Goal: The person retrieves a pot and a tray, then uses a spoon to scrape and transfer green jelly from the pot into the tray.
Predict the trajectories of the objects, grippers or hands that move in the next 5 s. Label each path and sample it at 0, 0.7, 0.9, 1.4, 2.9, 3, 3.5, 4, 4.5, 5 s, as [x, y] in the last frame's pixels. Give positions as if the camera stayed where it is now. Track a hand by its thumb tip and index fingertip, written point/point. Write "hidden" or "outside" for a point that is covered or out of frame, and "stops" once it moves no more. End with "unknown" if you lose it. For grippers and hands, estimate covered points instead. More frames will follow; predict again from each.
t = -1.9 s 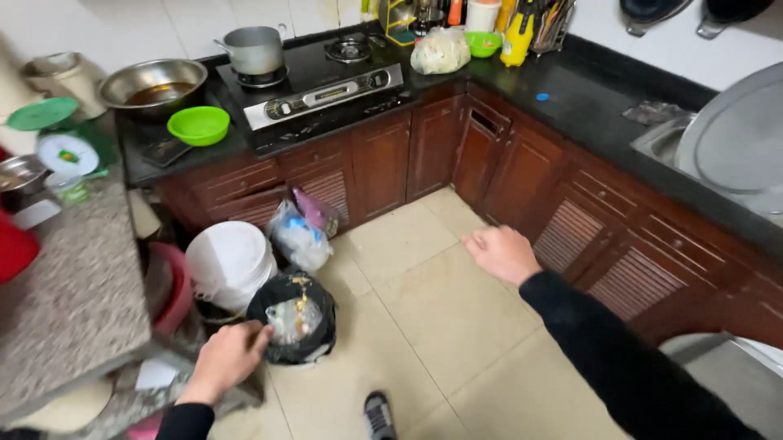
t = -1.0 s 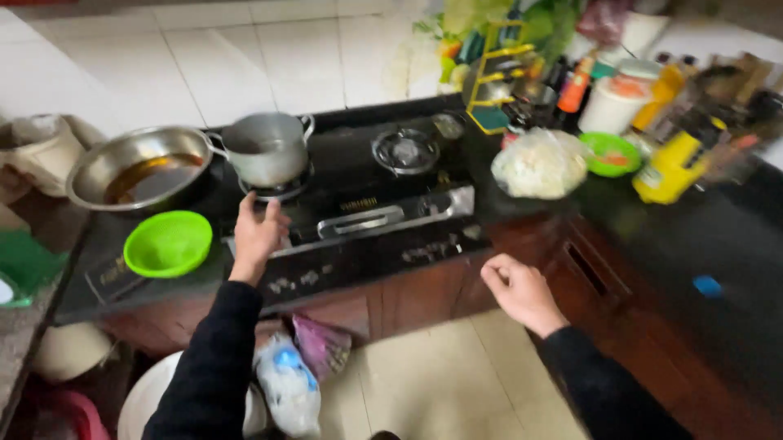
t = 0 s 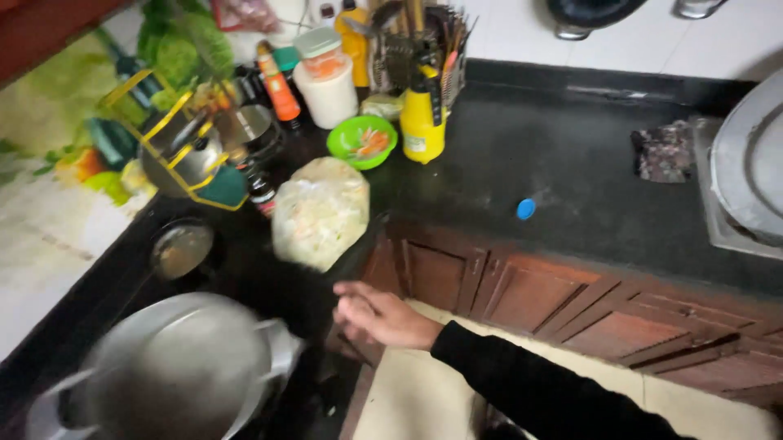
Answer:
aluminium pot with two handles: [174, 373] [609, 228] [613, 207] [617, 179] [617, 179] [617, 179] [617, 179] [617, 179] [617, 179] [592, 216]
large metal spoon: hidden hidden hidden hidden [522, 93] [545, 100] [572, 108] [625, 104] [698, 184] [735, 282]
black chopstick: hidden hidden hidden hidden hidden hidden hidden [580, 49] [674, 169] [714, 295]
left hand: [251, 376]/[231, 361] [570, 235]/[554, 213] [571, 209]/[552, 203] [429, 29]/[429, 32] [507, 22]/[502, 30] [479, 6]/[468, 7] [452, 6]/[447, 13] [585, 24]/[587, 34] [615, 130]/[619, 124] [571, 209]/[548, 203]
right hand: [346, 299]/[339, 290] [661, 246]/[658, 244] [672, 219]/[684, 219] [508, 119]/[507, 114] [528, 113]/[529, 124] [545, 119]/[544, 132] [571, 127]/[569, 138] [591, 115]/[579, 121] [648, 189]/[656, 213] [722, 275]/[699, 280]

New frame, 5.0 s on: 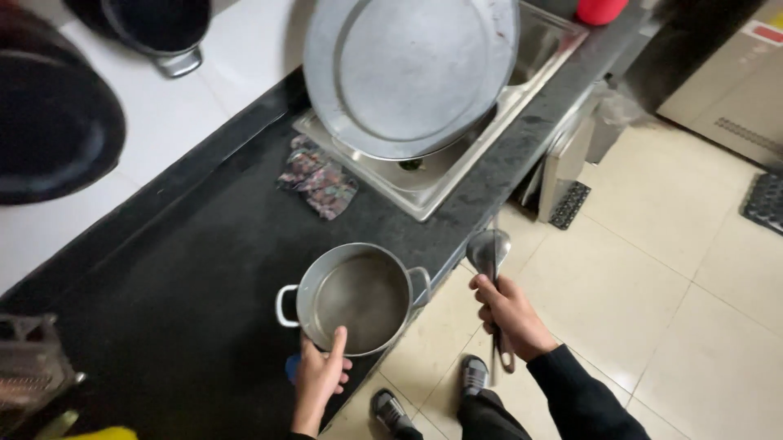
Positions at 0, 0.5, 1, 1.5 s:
aluminium pot with two handles: [355, 299] [458, 255] [608, 150] [621, 67]
large metal spoon: [491, 269] [619, 209] [711, 139] [732, 37]
black chopstick: [494, 293] [607, 213] [700, 130] [729, 37]
left hand: [340, 329]/[314, 331] [412, 268]/[404, 246] [571, 128]/[559, 97] outside
right hand: [481, 274]/[474, 288] [586, 225]/[601, 244] [650, 160]/[665, 169] [682, 74]/[693, 69]

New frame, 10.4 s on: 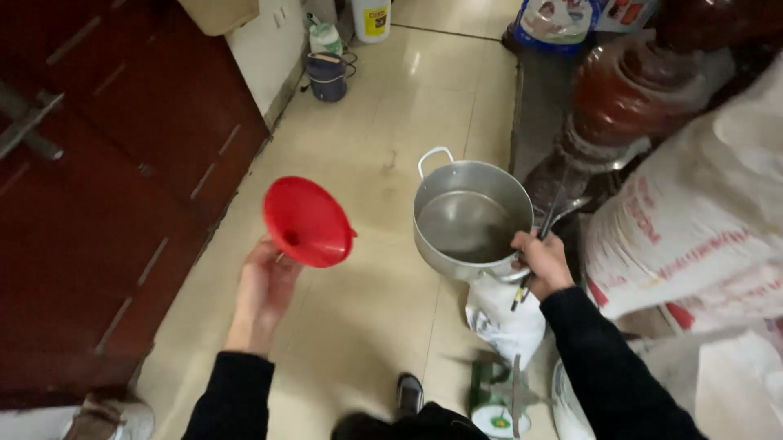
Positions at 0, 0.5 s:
aluminium pot with two handles: [472, 220] [465, 57]
large metal spoon: [560, 218] [527, 51]
black chopstick: [541, 238] [512, 60]
red plastic funnel: [307, 222] [297, 66]
left hand: [278, 243]/[283, 230] [284, 64]/[288, 55]
right hand: [511, 242]/[523, 237] [490, 70]/[493, 70]

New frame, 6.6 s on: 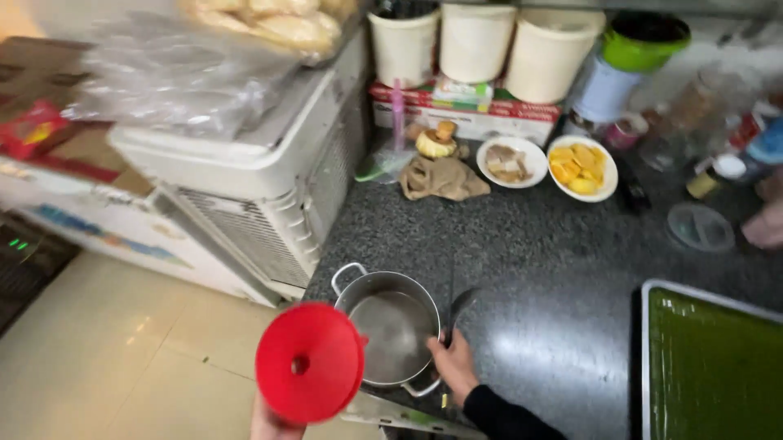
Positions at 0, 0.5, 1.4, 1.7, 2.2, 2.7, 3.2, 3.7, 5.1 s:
large metal spoon: hidden [563, 323] [504, 250] [517, 265] [575, 321] [546, 339] [540, 377] [502, 396] [442, 342]
black chopstick: [447, 354] [543, 310] [481, 244] [470, 253] [470, 253] [470, 253] [470, 253] [470, 253] hidden
metal tray of green jelly: [716, 367] [716, 367] [716, 367] [716, 367] [716, 367] [746, 411] [770, 421] outside [524, 342]
right hand: [432, 341]/[437, 343] [542, 345]/[541, 357] [493, 267]/[493, 264] [503, 282]/[498, 274] [556, 370]/[591, 350] outside outside outside [666, 376]/[615, 364]

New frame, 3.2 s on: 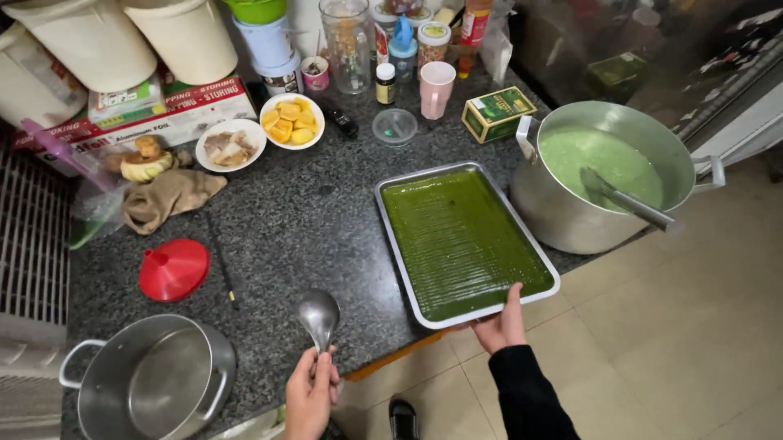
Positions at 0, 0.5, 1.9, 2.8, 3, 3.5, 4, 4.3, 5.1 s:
large metal spoon: [319, 325] [298, 364] [177, 374] [170, 360] [161, 363] [187, 350] [171, 351] [153, 365] [169, 349]
metal tray of green jelly: [465, 244] [479, 263] [260, 317] [277, 310] [278, 312] [280, 308] [285, 309] [293, 305] [283, 311]
left hand: [325, 356]/[337, 350] [305, 396]/[317, 389] [177, 431]/[181, 405] [165, 433]/[170, 394] [152, 435]/[159, 398] [179, 408]/[188, 377] [168, 411]/[174, 387] [152, 418]/[159, 401] [170, 406]/[176, 379]
right hand: [519, 284]/[486, 277] [553, 304]/[535, 322] [343, 274]/[334, 284] [337, 272]/[342, 276] [339, 273]/[341, 277] [343, 274]/[348, 277] [350, 275]/[351, 279] [357, 271]/[358, 283] [351, 278]/[359, 282]

